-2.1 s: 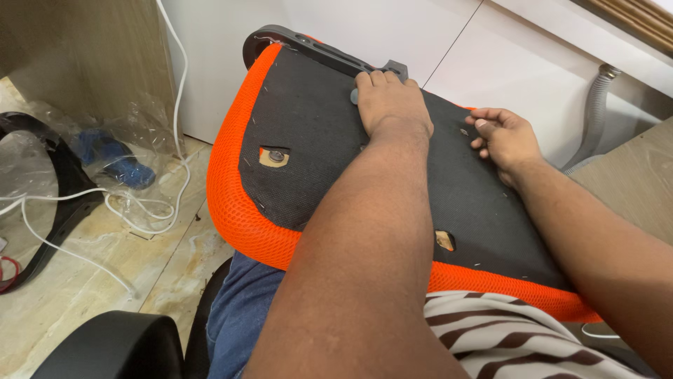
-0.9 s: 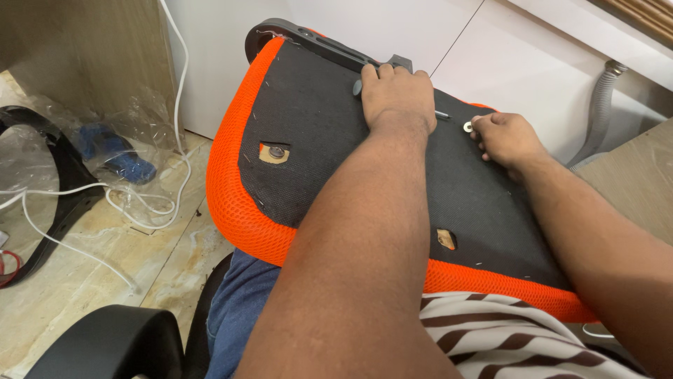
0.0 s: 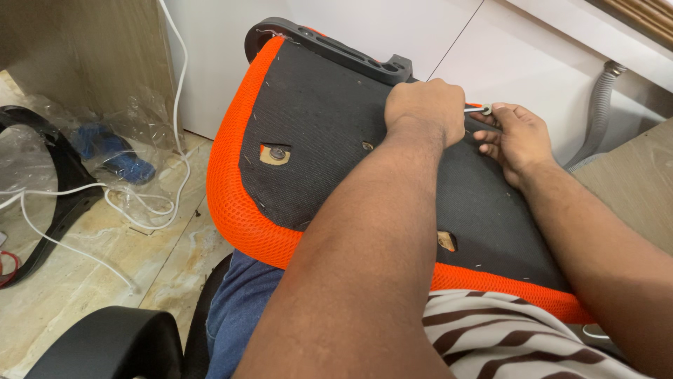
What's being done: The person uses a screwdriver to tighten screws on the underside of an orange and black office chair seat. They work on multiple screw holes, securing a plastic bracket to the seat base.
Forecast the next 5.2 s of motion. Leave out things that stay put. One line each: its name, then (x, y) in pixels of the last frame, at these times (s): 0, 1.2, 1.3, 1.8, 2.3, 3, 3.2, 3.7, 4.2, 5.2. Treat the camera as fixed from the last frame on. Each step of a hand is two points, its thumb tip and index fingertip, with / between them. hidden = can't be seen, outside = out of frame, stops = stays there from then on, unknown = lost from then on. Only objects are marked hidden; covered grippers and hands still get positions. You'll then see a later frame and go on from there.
red and black screwdriver: (447, 109) (449, 105) (449, 104) (450, 108) (451, 108) (457, 100) (456, 100) (452, 103) (455, 107) (461, 112)
black bolt: hidden (495, 92) (500, 89) (501, 102) (501, 105) (516, 90) (515, 93) (515, 94) (515, 97) (535, 81)
small metal washer: (486, 108) (495, 92) (500, 89) (501, 102) (503, 105) (510, 94) (508, 95) (507, 95) hidden hidden
left hand: (442, 122)/(437, 129) (442, 103)/(435, 119) (443, 100)/(436, 117) (457, 103)/(441, 119) (454, 105)/(439, 122) (456, 99)/(440, 122) (454, 99)/(439, 122) (456, 101)/(440, 122) (456, 107)/(445, 125) (480, 107)/(464, 114)
right hand: (500, 105)/(488, 112) (505, 98)/(497, 88) (503, 100)/(494, 86) (514, 92)/(519, 88) (514, 103)/(538, 87) (521, 91)/(515, 83) (519, 90)/(516, 87) (517, 85)/(510, 87) (508, 92)/(501, 93) (533, 82)/(517, 86)

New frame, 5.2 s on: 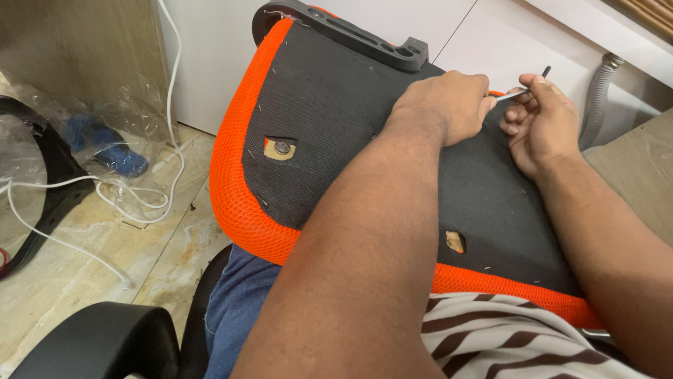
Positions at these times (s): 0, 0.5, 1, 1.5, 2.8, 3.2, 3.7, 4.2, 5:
red and black screwdriver: (475, 105) (476, 105) (464, 131) (459, 124) stops
black bolt: (543, 76) (531, 84) (530, 85) (503, 74) (471, 71) (465, 70) (461, 73) stops
black plastic armrest bracket: (339, 29) (339, 29) (339, 29) (339, 29) (347, 25) (347, 18) (349, 20) (347, 23) (348, 26)
left hand: (488, 102)/(470, 108) (485, 105)/(469, 107) (448, 121)/(454, 112) (465, 100)/(466, 107) (399, 80)/(397, 79) (388, 62)/(382, 58) (372, 64)/(369, 70) (376, 65)/(369, 66) (368, 65)/(366, 71)
right hand: (541, 77)/(524, 81) (544, 84)/(517, 87) (522, 92)/(509, 92) (506, 87)/(486, 88) (469, 84)/(454, 81) (464, 84)/(450, 82) (458, 87)/(444, 84) (464, 85)/(448, 84) (459, 88)/(443, 87)

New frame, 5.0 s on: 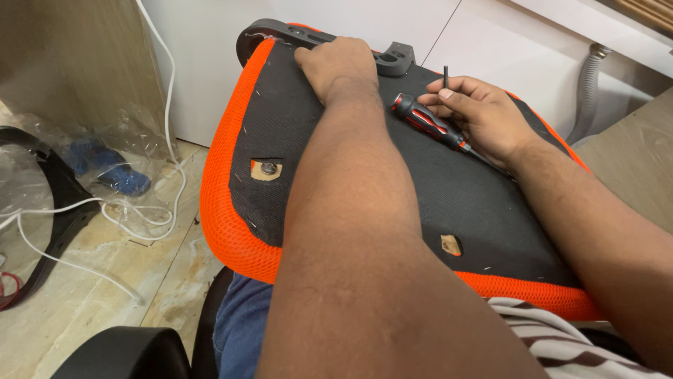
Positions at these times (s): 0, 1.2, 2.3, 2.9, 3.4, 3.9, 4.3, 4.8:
black bolt: (445, 78) (442, 77) (448, 77) (449, 78) (447, 83) (450, 80) (450, 88) (448, 92)
orange and black chair seat: (383, 184) (385, 183) (389, 182) (390, 182) (391, 187) (389, 186) (398, 187) (398, 192)
black plastic armrest bracket: (320, 39) (328, 37) (329, 30) (332, 32) (331, 36) (331, 29) (334, 38) (336, 43)
left hand: (353, 71)/(351, 77) (360, 84)/(355, 84) (370, 72)/(355, 72) (365, 70)/(360, 74) (366, 80)/(360, 77) (365, 74)/(359, 80) (374, 82)/(367, 70) (380, 84)/(368, 84)
right hand: (444, 90)/(428, 89) (442, 88)/(425, 91) (447, 89)/(433, 90) (447, 91)/(433, 91) (447, 94)/(433, 94) (447, 95)/(434, 91) (446, 103)/(435, 101) (446, 106)/(437, 106)

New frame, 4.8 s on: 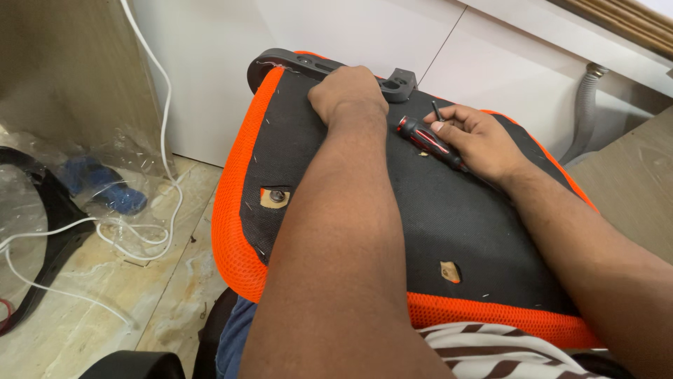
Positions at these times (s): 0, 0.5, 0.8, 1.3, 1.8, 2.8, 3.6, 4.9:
red and black screwdriver: (434, 145) (436, 137) (433, 137) (432, 139) (433, 137) (434, 140) (452, 146) (452, 156)
black bolt: (436, 112) (449, 108) (445, 110) (441, 112) (440, 111) (440, 112) (464, 98) hidden
left hand: (372, 105)/(360, 104) (350, 91)/(350, 98) (360, 105)/(354, 102) (366, 101)/(351, 95) (358, 108)/(354, 95) (364, 99)/(361, 94) (420, 138)/(423, 117) (463, 94)/(449, 111)
right hand: (435, 125)/(426, 124) (449, 119)/(446, 119) (447, 121)/(443, 119) (444, 123)/(439, 123) (443, 122)/(436, 123) (442, 123)/(435, 124) (460, 108)/(453, 113) (458, 107)/(443, 108)

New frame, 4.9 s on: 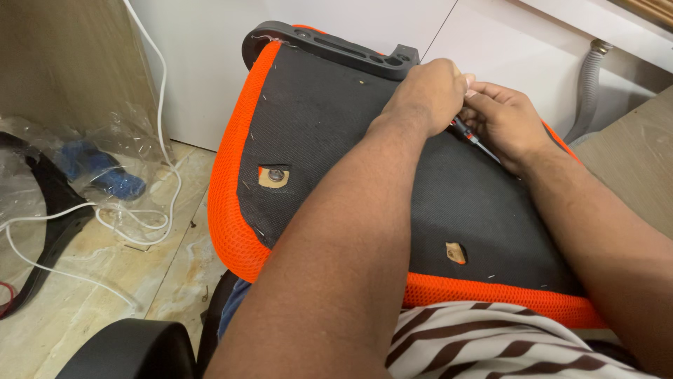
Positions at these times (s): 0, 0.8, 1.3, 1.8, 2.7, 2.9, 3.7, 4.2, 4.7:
left hand: (472, 76)/(457, 94) (448, 74)/(444, 91) (444, 84)/(446, 87) (445, 89)/(446, 97) (434, 78)/(434, 87) (433, 99)/(434, 104) (451, 114)/(441, 110) (469, 93)/(445, 102) (473, 88)/(449, 92)
right hand: (466, 90)/(450, 91) (468, 91)/(470, 87) (466, 91)/(472, 87) (459, 97)/(468, 98) (481, 89)/(467, 96) (477, 93)/(466, 99) (464, 99)/(453, 101) (470, 95)/(455, 100) (472, 92)/(457, 95)

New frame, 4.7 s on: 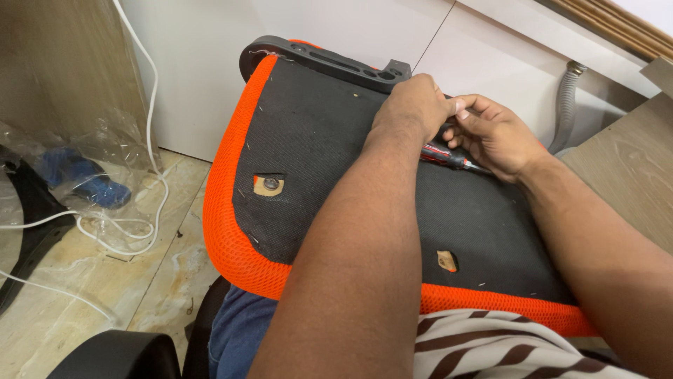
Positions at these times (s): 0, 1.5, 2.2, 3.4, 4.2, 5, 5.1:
small metal washer: hidden hidden (460, 104) (466, 99) (458, 106) (472, 124) (468, 124)
left hand: (463, 103)/(439, 106) (465, 97)/(451, 115) (457, 103)/(447, 112) (454, 104)/(445, 101) (452, 110)/(440, 107) (465, 136)/(441, 142) (469, 129)/(443, 138)
right hand: (462, 107)/(447, 109) (462, 107)/(446, 95) (464, 104)/(447, 100) (473, 98)/(461, 104) (464, 101)/(458, 105) (471, 128)/(468, 124) (470, 127)/(465, 124)

